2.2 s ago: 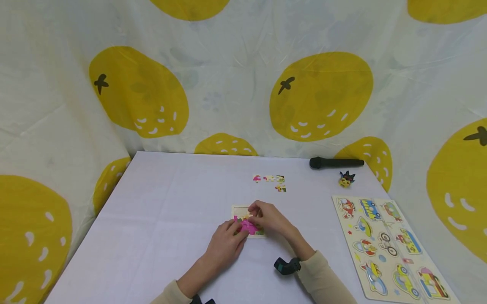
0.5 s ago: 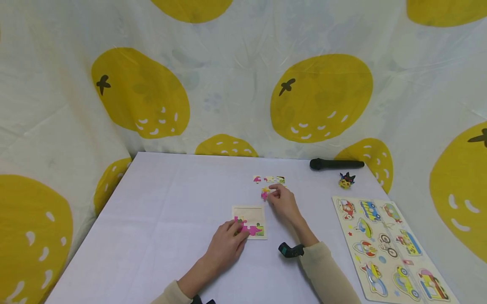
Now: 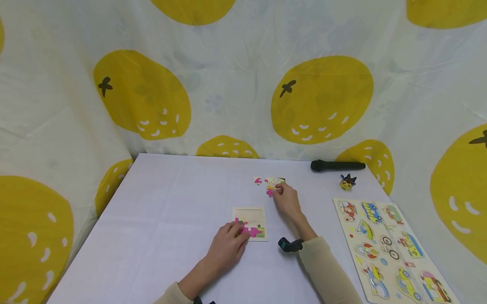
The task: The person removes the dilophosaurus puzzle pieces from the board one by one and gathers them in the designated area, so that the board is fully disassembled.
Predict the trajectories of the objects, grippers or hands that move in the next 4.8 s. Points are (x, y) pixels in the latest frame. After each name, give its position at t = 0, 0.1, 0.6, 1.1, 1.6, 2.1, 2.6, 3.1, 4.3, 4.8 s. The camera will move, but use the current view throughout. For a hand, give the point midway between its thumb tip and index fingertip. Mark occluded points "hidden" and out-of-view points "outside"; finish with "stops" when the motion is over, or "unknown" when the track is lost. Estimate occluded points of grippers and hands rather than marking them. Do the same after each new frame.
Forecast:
right hand: (280, 190) (280, 190) (276, 194) (276, 193) (274, 192) (262, 198) (251, 210) (244, 221) stops

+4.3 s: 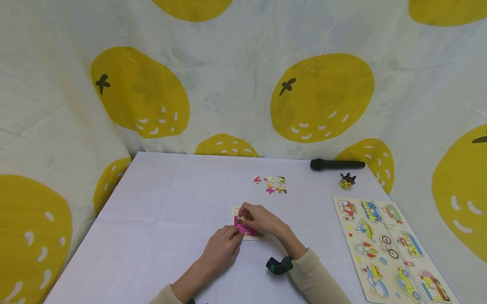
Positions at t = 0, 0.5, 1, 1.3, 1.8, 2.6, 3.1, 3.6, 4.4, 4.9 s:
pink and green edge puzzle piece: (238, 220) (238, 219) (246, 206) (251, 198) (257, 190) stops
right hand: (245, 221) (246, 219) (254, 205) (260, 197) (266, 189) (264, 191) (265, 188) (267, 193) (261, 219) (263, 233)

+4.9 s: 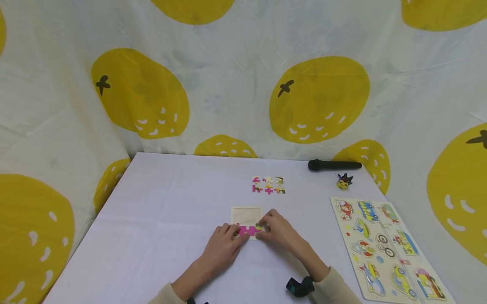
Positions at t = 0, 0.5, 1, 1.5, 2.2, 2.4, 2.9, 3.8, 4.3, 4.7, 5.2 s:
green and yellow corner puzzle piece: (259, 229) (259, 229) (260, 228) (260, 225) (274, 203) (278, 202) (281, 199) stops
right hand: (262, 233) (263, 234) (264, 231) (267, 226) (282, 204) (286, 201) (290, 198) (292, 199) (292, 199) (285, 198) (271, 205)

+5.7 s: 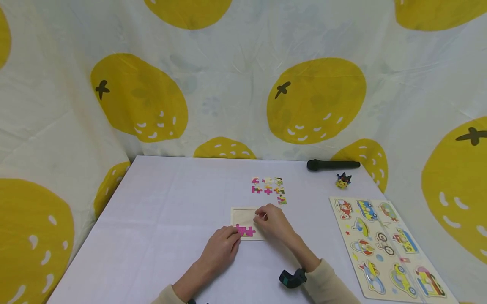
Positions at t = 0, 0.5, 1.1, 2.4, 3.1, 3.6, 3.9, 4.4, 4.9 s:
mostly pink puzzle piece: (250, 231) (248, 231) (249, 231) (254, 216) (265, 203) (268, 200) stops
right hand: (260, 218) (254, 230) (254, 231) (262, 214) (272, 200) (275, 197) (273, 201) stops

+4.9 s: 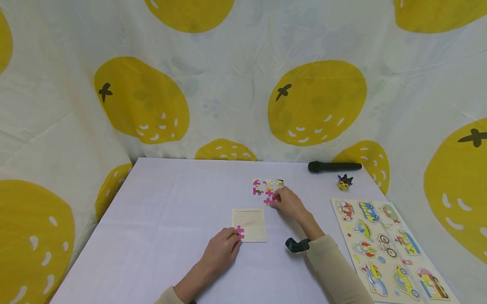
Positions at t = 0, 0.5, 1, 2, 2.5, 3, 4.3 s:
pink corner puzzle piece: (240, 231) (240, 231) (240, 231) (239, 233) (239, 233) (239, 232) (258, 202)
right hand: (277, 203) (277, 201) (264, 205) (243, 229) (243, 230) (243, 229) (264, 199)

